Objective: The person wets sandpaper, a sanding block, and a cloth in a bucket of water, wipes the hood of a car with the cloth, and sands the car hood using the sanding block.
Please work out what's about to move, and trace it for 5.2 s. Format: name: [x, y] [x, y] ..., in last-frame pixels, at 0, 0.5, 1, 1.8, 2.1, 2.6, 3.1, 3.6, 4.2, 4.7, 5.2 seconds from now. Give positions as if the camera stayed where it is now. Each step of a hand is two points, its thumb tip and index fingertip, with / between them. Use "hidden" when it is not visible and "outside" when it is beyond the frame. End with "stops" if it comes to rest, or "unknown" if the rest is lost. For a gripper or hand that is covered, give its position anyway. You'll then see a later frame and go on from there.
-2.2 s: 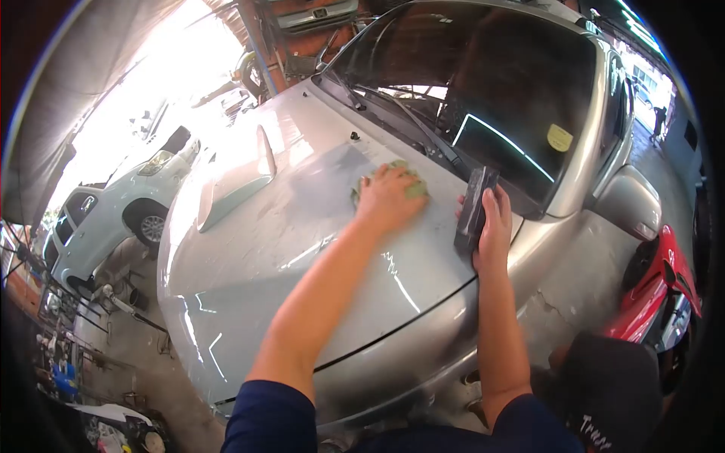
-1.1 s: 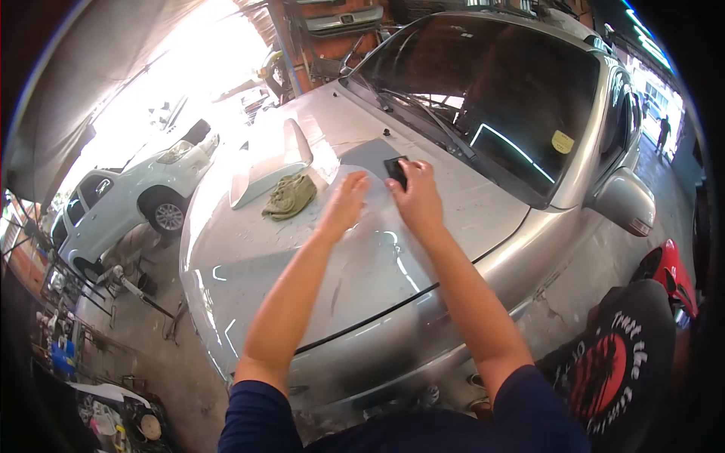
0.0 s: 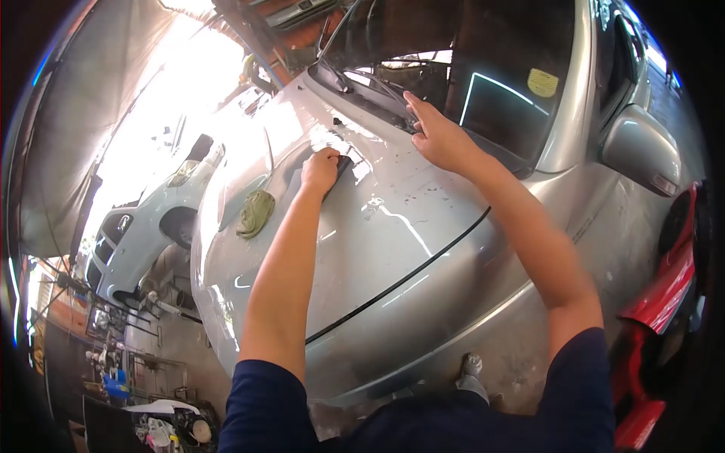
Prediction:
black sanding block: [335, 173] [350, 192] [344, 158] [356, 163] [356, 171] [352, 157] [338, 144] [342, 149] [342, 155] [331, 141] [324, 131]
dark sandpaper sheet: [335, 173] [350, 192] [344, 158] [356, 163] [356, 171] [352, 157] [338, 144] [342, 149] [342, 155] [331, 141] [324, 131]
left hand: [341, 159]/[339, 154] [361, 195]/[356, 182] [353, 156]/[346, 148] [366, 164]/[360, 156] [368, 163]/[358, 158] [361, 160]/[355, 148] [348, 147]/[346, 138] [352, 148]/[347, 138] [349, 155]/[346, 146] [339, 141]/[335, 133] [331, 131]/[328, 125]
right hand: [418, 135]/[408, 94] [398, 137]/[387, 111] [389, 125]/[382, 104] [387, 126]/[380, 109] [389, 122]/[383, 108] [389, 122]/[385, 107] [388, 124]/[386, 113] [392, 124]/[390, 109] [392, 120]/[389, 101] stops

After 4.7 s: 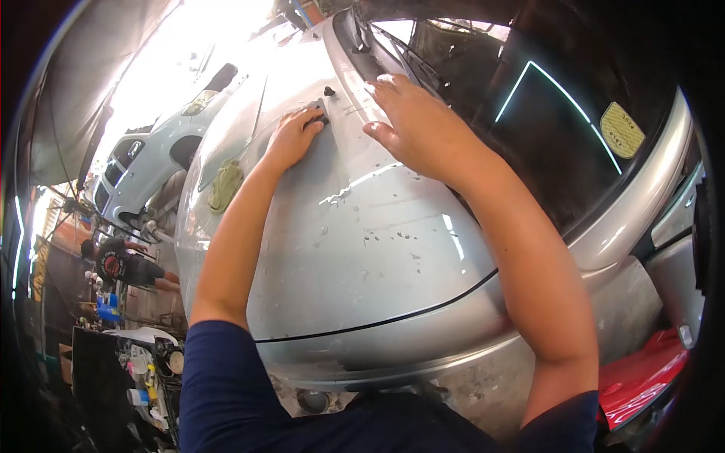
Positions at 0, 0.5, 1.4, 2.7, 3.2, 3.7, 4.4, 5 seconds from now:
black sanding block: [310, 121] [310, 103] [304, 113] [304, 100] [306, 109] [301, 109] [304, 169] [312, 129]
dark sandpaper sheet: [310, 121] [310, 103] [304, 113] [304, 100] [306, 109] [301, 109] [304, 169] [312, 129]
left hand: [319, 123]/[319, 110] [318, 104]/[319, 95] [313, 112]/[312, 102] [314, 100]/[313, 93] [321, 112]/[321, 102] [317, 107]/[315, 97] [318, 167]/[319, 151] [326, 132]/[327, 121]

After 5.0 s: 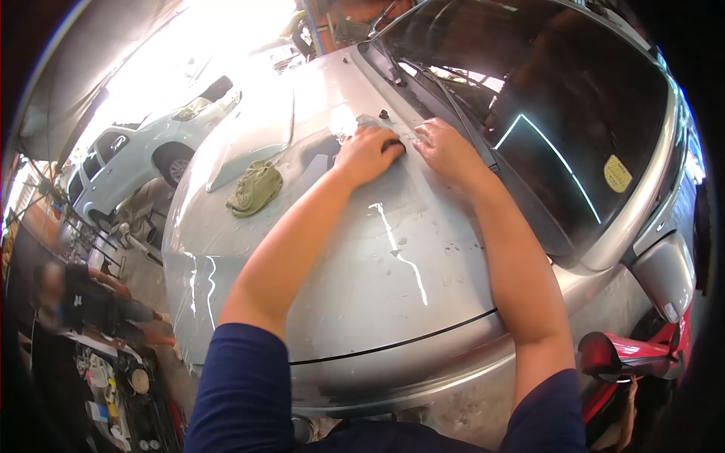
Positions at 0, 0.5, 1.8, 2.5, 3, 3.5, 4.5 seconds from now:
black sanding block: [382, 146] [384, 156] [357, 144] [358, 144] [357, 144] [359, 143] [344, 155]
dark sandpaper sheet: [382, 146] [384, 156] [357, 144] [357, 144] [357, 144] [359, 143] [352, 163]
left hand: [399, 152]/[395, 142] [402, 159]/[394, 149] [376, 145]/[369, 136] [376, 145]/[369, 138] [376, 145]/[368, 137] [378, 142]/[372, 128] [375, 233]/[368, 191]
right hand: [417, 140]/[419, 128] [425, 140]/[423, 131] [389, 204]/[382, 194] [416, 174]/[414, 160] [399, 191]/[392, 177] [427, 153]/[422, 139] [432, 146]/[425, 127]

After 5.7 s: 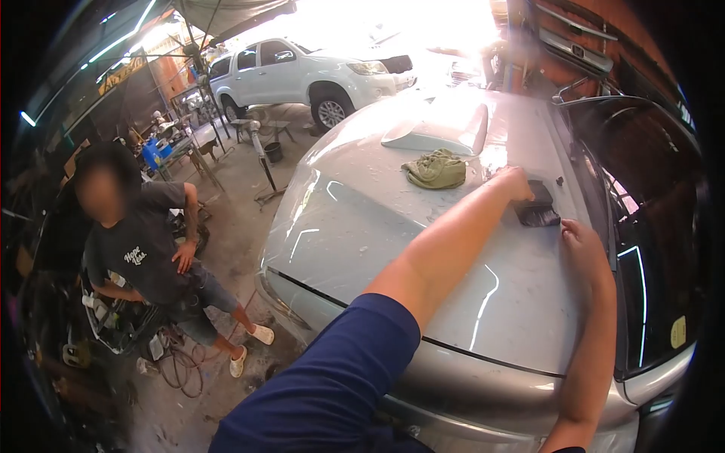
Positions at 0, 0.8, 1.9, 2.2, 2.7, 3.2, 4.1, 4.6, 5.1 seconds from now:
black sanding block: [535, 197] hidden [556, 186] [519, 177] [531, 173] [536, 201] [516, 221] [509, 213] [513, 203]
dark sandpaper sheet: [537, 208] [501, 178] [517, 186] [497, 200] [490, 189] [509, 203] [497, 196] [502, 195] [500, 189]
left hand: [532, 201]/[518, 186] [504, 194]/[495, 177] [512, 239]/[527, 192] [508, 194]/[517, 195] [469, 170]/[480, 171] [483, 174]/[495, 178] [479, 173]/[492, 179] [481, 173]/[499, 169] [486, 177]/[497, 179]
right hand: [569, 233]/[566, 224] [572, 223]/[569, 217] [559, 178]/[548, 165] [512, 192]/[529, 166] [527, 185]/[539, 165] [524, 184]/[519, 176] [516, 179]/[504, 177] [495, 202]/[520, 178] [493, 206]/[516, 179]

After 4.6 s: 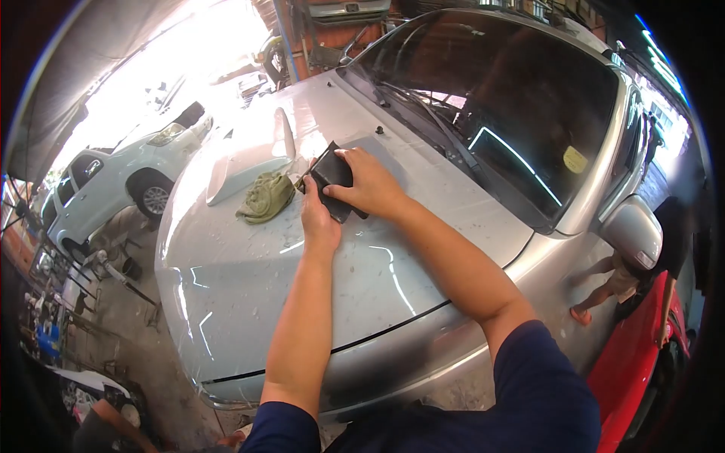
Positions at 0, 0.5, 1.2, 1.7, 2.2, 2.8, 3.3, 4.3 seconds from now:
black sanding block: [349, 193] [343, 182] [327, 173] [314, 178] [290, 190] [375, 167] [380, 163] [369, 139]
dark sandpaper sheet: [333, 181] [329, 177] [323, 178] [312, 178] [290, 190] [375, 167] [380, 163] [369, 139]
left hand: [304, 176]/[318, 160] [310, 175]/[321, 169] [303, 178]/[303, 170] [294, 178]/[302, 173] [280, 174]/[259, 174] [388, 159]/[377, 156] [392, 159]/[382, 153] [379, 141]/[374, 133]
right hand: [331, 192]/[341, 155] [331, 197]/[337, 159] [342, 175]/[336, 167] [336, 183]/[321, 172] [346, 199]/[325, 183] [460, 145]/[453, 131] [453, 162]/[446, 148] [442, 188]/[433, 168]

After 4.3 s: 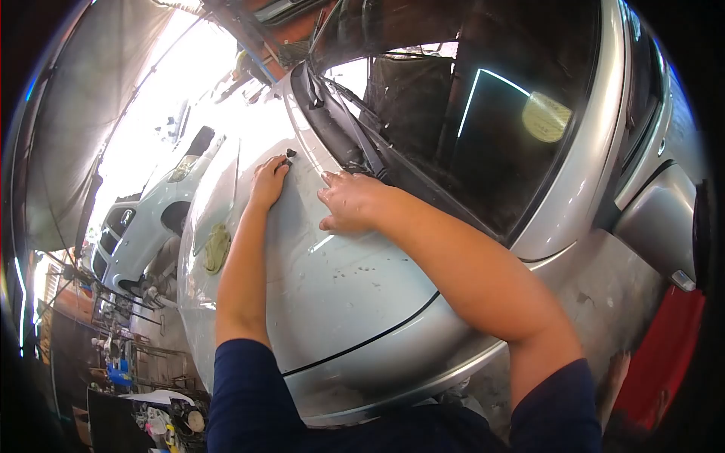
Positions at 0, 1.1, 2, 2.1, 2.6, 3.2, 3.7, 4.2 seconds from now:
black sanding block: [276, 170] [279, 176] [278, 193] [279, 192] [279, 191] [280, 191] [280, 191] [276, 212]
dark sandpaper sheet: [276, 170] [279, 176] [278, 193] [279, 192] [279, 191] [280, 191] [280, 191] [276, 212]
left hand: [286, 168]/[284, 159] [284, 176]/[282, 167] [286, 189]/[281, 178] [287, 190]/[281, 178] [288, 189]/[283, 178] [288, 189]/[282, 177] [288, 188]/[282, 178] [285, 212]/[281, 198]
right hand: [326, 224]/[325, 193] [328, 228]/[329, 197] [324, 222]/[329, 197] [323, 222]/[328, 196] [321, 217]/[327, 193] [311, 210]/[320, 189] stops

